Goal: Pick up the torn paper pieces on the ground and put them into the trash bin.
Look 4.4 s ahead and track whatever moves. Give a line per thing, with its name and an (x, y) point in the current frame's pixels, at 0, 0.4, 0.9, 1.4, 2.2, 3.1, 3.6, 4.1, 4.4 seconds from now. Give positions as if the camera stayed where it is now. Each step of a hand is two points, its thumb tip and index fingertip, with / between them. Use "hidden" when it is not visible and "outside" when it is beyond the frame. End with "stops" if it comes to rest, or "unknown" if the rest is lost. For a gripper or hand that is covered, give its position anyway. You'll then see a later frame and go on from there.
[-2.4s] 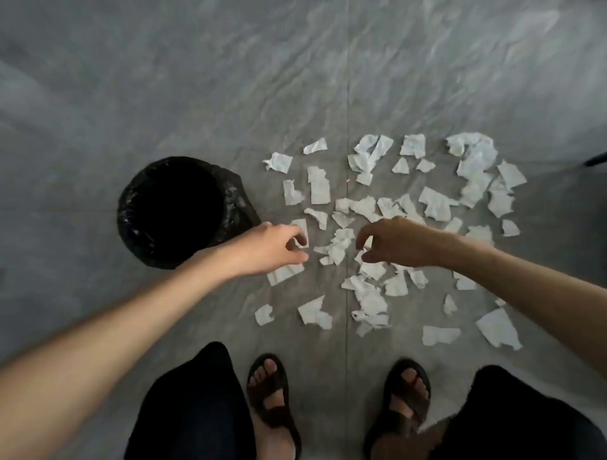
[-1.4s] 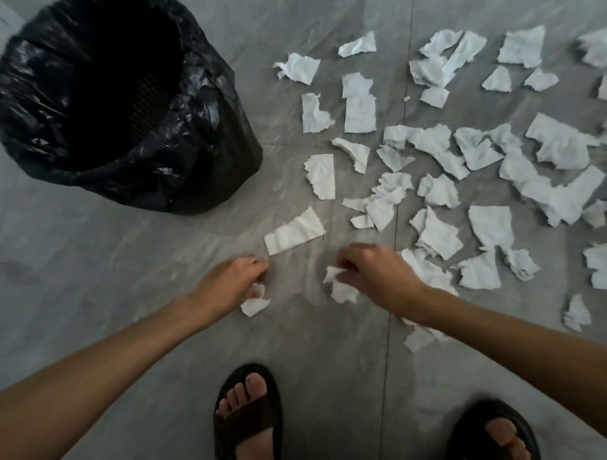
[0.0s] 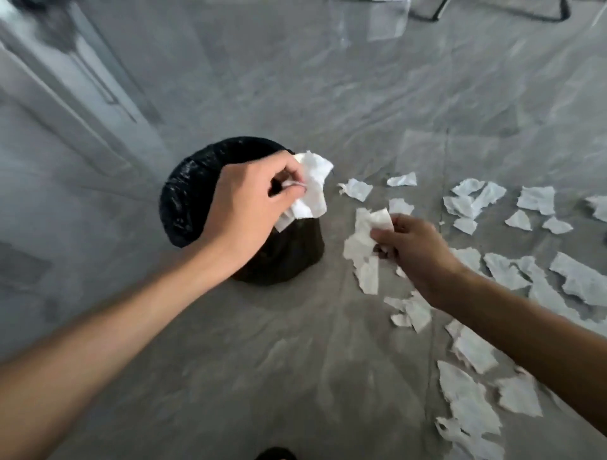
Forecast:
small white paper scraps: (306, 187) (237, 211) hidden hidden hidden hidden hidden hidden hidden
torn white paper scraps: (366, 245) (256, 163) hidden hidden hidden hidden hidden hidden hidden
crumpled white paper scraps: (414, 312) (414, 312) (414, 312) (414, 312) (414, 323) (371, 287) (368, 191) (233, 208) hidden
crumpled white paper scraps: (467, 398) (467, 398) (467, 398) (467, 398) (450, 372) (443, 333) (427, 252) (274, 162) (250, 195)
left hand: (302, 187)/(299, 183) (224, 212)/(222, 196) (303, 202)/(308, 176) (402, 317)/(409, 298) (419, 324)/(417, 322) (372, 285)/(366, 284) (373, 180)/(367, 176) (220, 198)/(226, 184) (231, 182)/(232, 155)
right hand: (372, 234)/(372, 231) (269, 165)/(265, 161) (347, 205)/(338, 198) (457, 395)/(450, 372) (450, 404)/(450, 369) (444, 346)/(448, 345) (410, 245)/(409, 248) (262, 166)/(260, 162) (274, 167)/(276, 164)

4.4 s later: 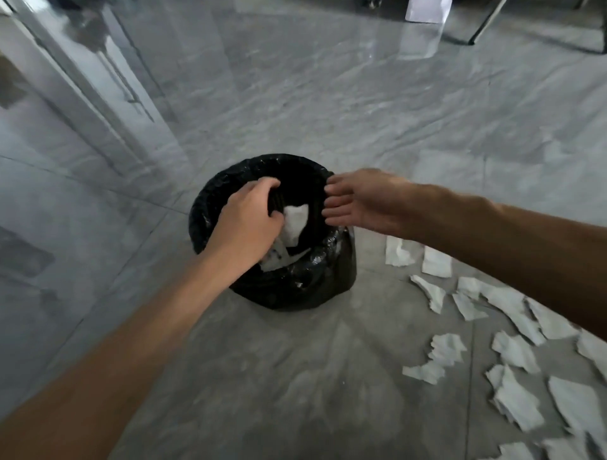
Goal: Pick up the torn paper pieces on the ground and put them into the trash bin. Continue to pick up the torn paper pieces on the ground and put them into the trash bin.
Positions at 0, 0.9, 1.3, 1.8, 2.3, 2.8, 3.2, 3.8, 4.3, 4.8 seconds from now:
ragged white paper scraps: (441, 355) (453, 356) (425, 378) (491, 396) (513, 400) (463, 236) (286, 226) hidden hidden hidden
torn white paper scraps: hidden outside (518, 456) (473, 458) outside (482, 297) (352, 197) hidden hidden hidden
torn white paper strips: (430, 292) (430, 292) (430, 292) (430, 292) (430, 292) (430, 292) (430, 292) (430, 292) (421, 294) (459, 309)
left hand: (276, 207)/(278, 178) (440, 378)/(461, 354) (442, 374)/(440, 369) (504, 394)/(507, 387) (509, 389)/(510, 388) (461, 244)/(450, 237) (279, 227)/(283, 225) (381, 221)/(385, 206) (415, 257)/(418, 243) (406, 256)/(403, 253)
right hand: (325, 195)/(322, 190) outside/(517, 454) outside/(525, 457) outside (557, 456)/(559, 439) (476, 301)/(470, 293) (350, 207)/(349, 203) (449, 240)/(438, 233) (434, 298)/(427, 292) (466, 309)/(468, 310)

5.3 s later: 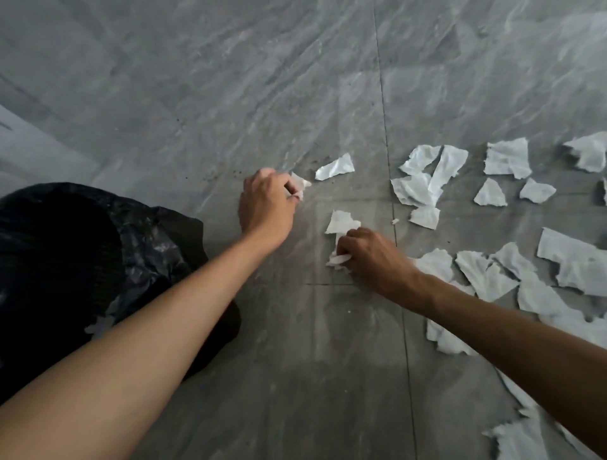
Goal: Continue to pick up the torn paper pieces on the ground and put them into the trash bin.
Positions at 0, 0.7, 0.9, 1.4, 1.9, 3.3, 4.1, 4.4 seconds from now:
small white paper scraps: (297, 186) (337, 212) (271, 204) (35, 327) hidden hidden hidden hidden
torn white paper strips: (339, 257) (400, 238) (347, 240) (49, 252) hidden hidden hidden hidden
small white paper scraps: (335, 168) (335, 168) (335, 168) (335, 168) hidden (353, 176) (401, 225) (399, 231)
crumpled white paper scraps: (414, 190) (414, 190) (414, 190) hidden hidden (410, 193) (479, 198) (475, 223)
left hand: (292, 198)/(296, 197) (334, 216)/(334, 216) (283, 205)/(284, 204) (45, 329)/(34, 326) (87, 256)/(81, 209) (351, 184)/(349, 182) (398, 220)/(405, 211) (391, 223)/(389, 223)
right hand: (346, 261)/(344, 258) (401, 228)/(402, 226) (341, 231)/(338, 227) (24, 250)/(25, 245) (180, 219)/(138, 211) (427, 204)/(420, 182) (503, 208)/(489, 213) (498, 228)/(484, 234)

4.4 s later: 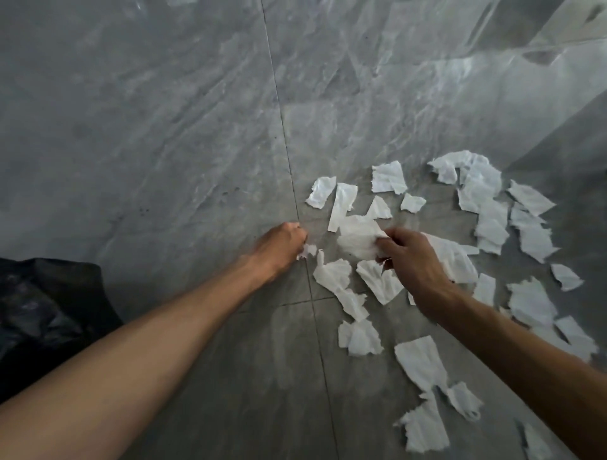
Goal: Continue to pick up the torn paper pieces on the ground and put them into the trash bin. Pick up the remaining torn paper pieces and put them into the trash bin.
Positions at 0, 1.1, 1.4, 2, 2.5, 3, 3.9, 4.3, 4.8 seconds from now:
trash bin with black liner: (47, 311) (47, 311) (36, 331) (126, 280) stops
crumpled white paper scraps: (360, 236) outside hidden hidden hidden hidden hidden hidden hidden
crumpled white paper scraps: (360, 337) (360, 337) (360, 337) (360, 337) (360, 337) (376, 346) (355, 306) (388, 310) (104, 216)
torn white paper scraps: (421, 361) (421, 361) (421, 361) (421, 361) (421, 361) (452, 370) (430, 420) (419, 401) (265, 283)
left hand: (297, 243)/(296, 243) outside outside (96, 305)/(122, 282) (397, 335)/(408, 313) (368, 354)/(371, 342) (343, 307)/(350, 310) (395, 317)/(395, 316) (101, 224)/(80, 212)
right hand: (377, 238)/(368, 245) outside outside/(12, 349) (184, 277)/(189, 280) (445, 395)/(440, 357) (459, 366)/(458, 360) (434, 421)/(433, 416) (423, 390)/(420, 387) (261, 277)/(268, 274)

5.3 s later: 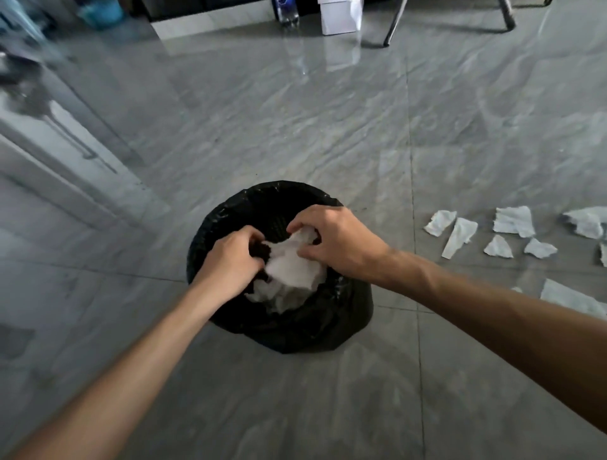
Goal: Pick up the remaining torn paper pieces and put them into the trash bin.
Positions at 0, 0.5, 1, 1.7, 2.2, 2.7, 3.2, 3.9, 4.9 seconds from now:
small white paper scraps: (440, 222) (440, 222) (440, 222) (454, 227) (473, 216) (509, 240) (473, 197) hidden hidden
torn white paper scraps: (488, 312) (488, 312) (493, 293) (483, 256) (523, 260) (600, 285) (482, 242) (286, 224) hidden
left hand: (257, 260)/(265, 239) (419, 217)/(429, 202) (462, 249)/(459, 231) (458, 228)/(453, 231) (476, 221)/(479, 214) (508, 237)/(508, 237) (475, 194)/(478, 191) (240, 265)/(250, 236) outside
right hand: (302, 245)/(291, 228) (478, 271)/(471, 258) (505, 296)/(509, 295) (505, 253)/(501, 248) (543, 250)/(541, 254) outside (488, 245)/(478, 243) (287, 221)/(288, 221) outside

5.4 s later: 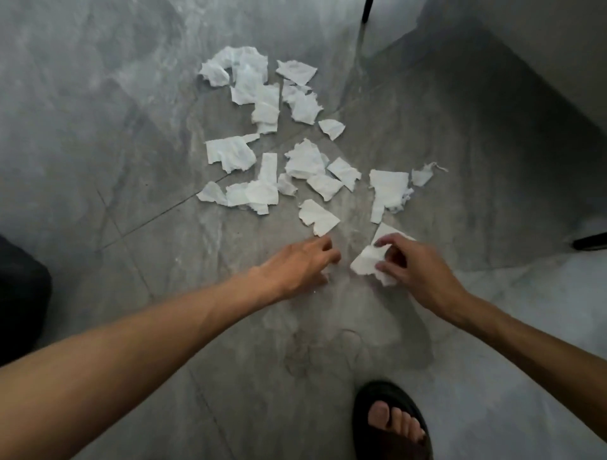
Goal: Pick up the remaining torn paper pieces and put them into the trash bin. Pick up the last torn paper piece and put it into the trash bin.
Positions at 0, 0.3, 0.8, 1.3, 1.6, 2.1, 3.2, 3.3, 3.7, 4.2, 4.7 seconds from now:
small white paper scraps: (324, 275) (323, 259) (319, 229) (225, 195) outside outside hidden hidden hidden hidden hidden
large white paper scraps: (373, 263) (382, 257) (373, 221) (297, 220) (46, 162) outside hidden hidden hidden hidden hidden
torn white paper strips: (262, 187) (262, 187) (262, 187) (262, 187) (262, 187) (262, 187) (262, 187) (262, 187) (262, 187) (264, 191) (251, 202)
tiny white paper scraps: (422, 175) (422, 175) (422, 175) (422, 175) (422, 175) (422, 175) (422, 175) (422, 175) (424, 172) (381, 176) (346, 179)
left hand: (326, 276)/(332, 259) (317, 257)/(315, 253) (311, 238)/(311, 236) (229, 181)/(231, 178) outside outside (244, 252)/(249, 232) (244, 248)/(249, 228) (271, 209)/(266, 181) (257, 200)/(258, 191) (246, 202)/(247, 201)
right hand: (375, 267)/(375, 250) (384, 253)/(388, 248) (381, 212)/(383, 209) (292, 206)/(300, 209) (71, 161)/(76, 166) outside (317, 340)/(310, 333) (320, 300)/(315, 298) (409, 191)/(409, 190) (397, 184)/(388, 179) (354, 182)/(348, 179)

